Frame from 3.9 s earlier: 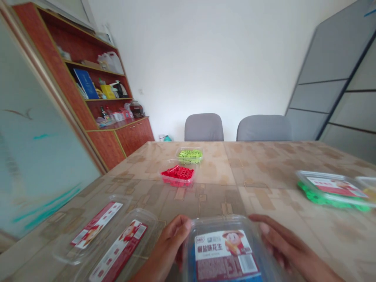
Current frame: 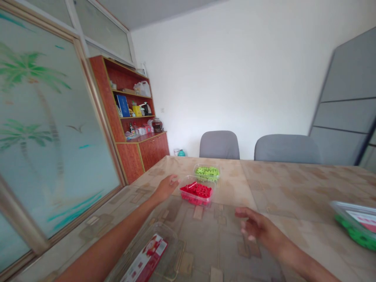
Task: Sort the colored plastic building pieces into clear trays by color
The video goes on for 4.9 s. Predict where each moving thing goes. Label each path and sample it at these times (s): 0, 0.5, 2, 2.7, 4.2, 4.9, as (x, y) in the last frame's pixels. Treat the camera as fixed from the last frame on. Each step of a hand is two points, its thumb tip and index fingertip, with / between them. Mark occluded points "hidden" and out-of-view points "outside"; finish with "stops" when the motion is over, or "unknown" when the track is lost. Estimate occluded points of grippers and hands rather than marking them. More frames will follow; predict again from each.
clear tray of red pieces: (196, 192) (217, 220) (236, 260) (241, 267) (245, 278) (246, 279)
clear lid with red label: (147, 257) (147, 257) (139, 272) (211, 248) (244, 262) (245, 263)
left hand: (183, 179)/(183, 180) (200, 211)/(199, 204) (154, 233)/(166, 215) (221, 214)/(234, 193) (213, 247)/(216, 237) (215, 229)/(211, 239)
right hand: (240, 223)/(234, 216) (246, 210)/(236, 200) (240, 227)/(231, 235) (231, 230)/(222, 217) (256, 227)/(265, 244) (255, 226)/(264, 243)

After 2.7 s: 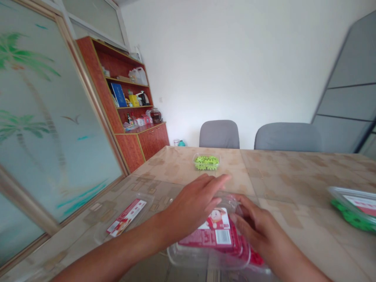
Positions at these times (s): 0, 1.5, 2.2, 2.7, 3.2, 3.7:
clear tray of red pieces: (238, 247) (241, 255) (242, 256) (242, 255) (243, 258) (246, 259)
clear lid with red label: (209, 231) (240, 242) (241, 243) (242, 243) (243, 245) (245, 247)
left hand: (220, 199)/(233, 179) (211, 229)/(214, 220) (213, 213)/(209, 222) (217, 209)/(212, 219) (219, 210)/(209, 219) (210, 244)/(202, 248)
right hand: (229, 213)/(220, 202) (254, 210)/(261, 225) (252, 210)/(261, 225) (251, 210)/(261, 223) (249, 208)/(257, 223) unknown

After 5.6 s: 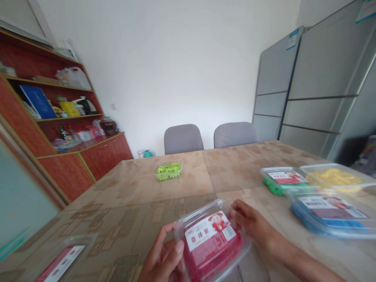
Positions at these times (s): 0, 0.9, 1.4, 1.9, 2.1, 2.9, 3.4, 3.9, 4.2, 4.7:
clear tray of lime green pieces: (169, 171) (169, 171) (169, 171) (168, 171) (171, 177) (177, 278) outside outside (178, 281) outside
clear lid with red label: (60, 264) (60, 264) (60, 264) (60, 264) (60, 264) (60, 264) (60, 264) outside outside (120, 260)
left hand: (182, 238)/(181, 229) (161, 221)/(161, 213) (144, 181)/(144, 181) (158, 169)/(158, 170) (161, 174)/(161, 175) outside/(154, 254) (129, 281)/(134, 253) (60, 279)/(59, 254) (73, 281)/(69, 242) outside/(157, 214)

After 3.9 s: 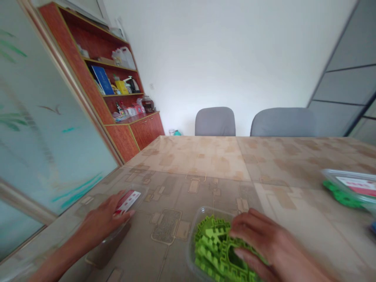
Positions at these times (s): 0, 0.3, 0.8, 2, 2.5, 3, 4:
clear tray of lime green pieces: (224, 249) (223, 247) (230, 252) (235, 252) (229, 256) (231, 254) (225, 244)
clear lid with red label: (117, 215) (123, 213) (207, 217) (248, 253) (235, 254) (232, 250) (203, 197)
left hand: (129, 208)/(126, 192) (137, 213)/(133, 186) (196, 248)/(205, 185) (190, 212)/(190, 212) (203, 230)/(202, 217) (196, 219)/(199, 213) (181, 198)/(182, 191)
right hand: (240, 255)/(234, 258) (238, 247)/(233, 247) (251, 215)/(237, 202) (254, 211)/(248, 217) (246, 218)/(241, 221) (249, 208)/(242, 211) (228, 255)/(219, 247)

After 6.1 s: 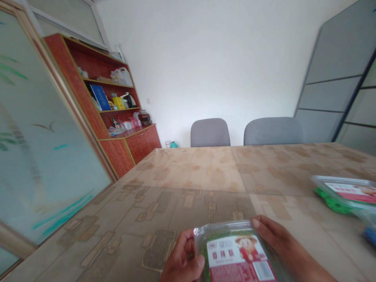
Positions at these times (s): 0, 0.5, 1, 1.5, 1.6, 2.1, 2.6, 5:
clear tray of lime green pieces: (234, 259) (233, 252) (236, 259) (238, 262) (237, 262) (229, 247) (215, 228) (241, 196)
clear lid with red label: (236, 255) (235, 250) (239, 256) (239, 258) (238, 257) (229, 239) (216, 221) (242, 189)
left hand: (202, 256)/(203, 236) (202, 232)/(203, 240) (206, 234)/(203, 239) (204, 231)/(203, 238) (205, 232)/(204, 233) (203, 244)/(197, 223) (198, 233)/(188, 214) (234, 211)/(226, 180)
right hand: (251, 219)/(253, 236) (250, 221)/(253, 235) (249, 217)/(255, 229) (249, 217)/(255, 233) (249, 217)/(255, 232) (252, 209)/(253, 226) (246, 216)/(248, 229) (283, 191)/(277, 187)

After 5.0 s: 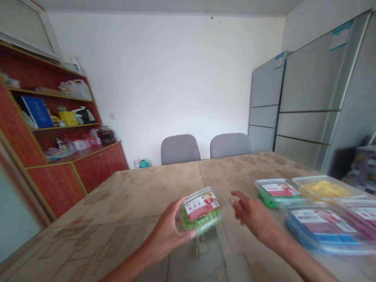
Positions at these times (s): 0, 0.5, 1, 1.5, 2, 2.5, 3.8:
lidded clear tray of blue pieces: (320, 228) (320, 228) (320, 228) (326, 229) (284, 243) outside outside
clear tray of lime green pieces: (201, 213) (235, 189) (257, 174) stops
clear lid with red label: (201, 206) (235, 184) (256, 170) stops
right hand: (230, 201)/(229, 198) (297, 160)/(291, 164) (296, 163)/(289, 165) (301, 170)/(296, 175) (284, 174)/(279, 178) (191, 249)/(200, 262) (134, 263)/(136, 276)

